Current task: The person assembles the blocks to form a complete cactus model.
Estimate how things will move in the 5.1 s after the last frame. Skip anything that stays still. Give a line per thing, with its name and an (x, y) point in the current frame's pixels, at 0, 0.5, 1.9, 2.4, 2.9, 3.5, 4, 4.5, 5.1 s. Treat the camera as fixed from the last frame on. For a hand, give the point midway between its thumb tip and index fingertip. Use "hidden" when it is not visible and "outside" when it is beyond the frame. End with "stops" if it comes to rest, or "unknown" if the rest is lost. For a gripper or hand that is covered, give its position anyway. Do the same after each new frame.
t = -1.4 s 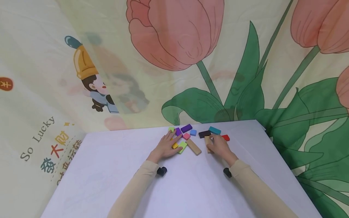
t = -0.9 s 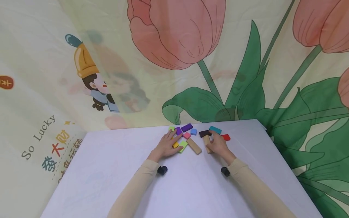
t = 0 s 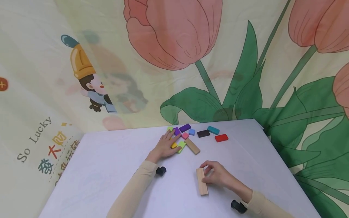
long wooden block: (202, 182) (202, 198) stops
long wooden block: (193, 147) (193, 147) (193, 147) (190, 144) (191, 145) (195, 156) (199, 169) (199, 174) (199, 175)
right hand: (200, 175) (201, 192) (201, 160) (192, 146) (191, 146) (194, 150) (198, 164) (197, 169) (197, 170)

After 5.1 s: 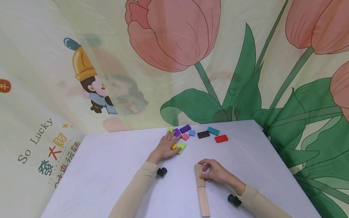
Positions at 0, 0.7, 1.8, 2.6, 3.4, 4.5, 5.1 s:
right hand: (197, 171) (198, 171) (199, 168) (199, 167) (204, 136) (170, 130) (169, 131)

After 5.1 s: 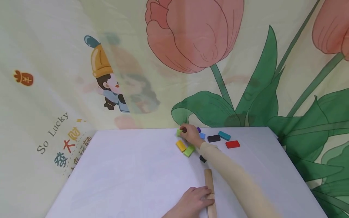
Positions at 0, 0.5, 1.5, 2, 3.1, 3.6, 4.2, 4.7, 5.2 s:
small lime green square block: (179, 133) (200, 153) (207, 165) stops
black rectangular block: (214, 138) (214, 138) (214, 138) (214, 138) (214, 140) (207, 152) (206, 155) stops
right hand: (179, 132) (199, 152) (206, 163) (206, 160) (213, 140) (207, 147) (205, 152) (205, 153) (193, 148)

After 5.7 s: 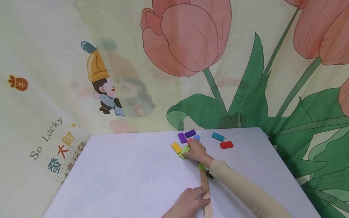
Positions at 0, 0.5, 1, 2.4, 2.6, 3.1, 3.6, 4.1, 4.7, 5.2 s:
lime green rectangular block: (184, 152) (190, 141) (201, 144) stops
right hand: (184, 152) (190, 137) (201, 139) (196, 139) (192, 140) (198, 136) (197, 135) (199, 136) (198, 137) (199, 140)

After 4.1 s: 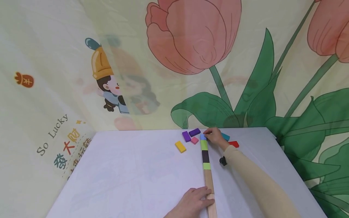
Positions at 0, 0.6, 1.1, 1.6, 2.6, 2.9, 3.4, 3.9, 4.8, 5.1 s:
red rectangular block: (234, 144) (234, 144) (234, 144) (234, 144) (234, 144) (234, 144) (233, 145) (229, 155) (220, 176) (220, 175)
right hand: (204, 135) (203, 136) (204, 139) (204, 139) (205, 138) (217, 135) (232, 146) (227, 156) (218, 177) (217, 176)

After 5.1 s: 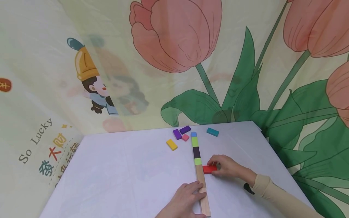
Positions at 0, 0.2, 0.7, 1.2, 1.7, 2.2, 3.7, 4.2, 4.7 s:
teal rectangular block: (213, 131) (213, 131) (213, 131) (213, 131) (217, 143) (225, 162) (225, 160) (216, 156) (213, 158)
right hand: (208, 171) (208, 171) (209, 155) (213, 133) (218, 143) (225, 164) (223, 160) (215, 152) (211, 155)

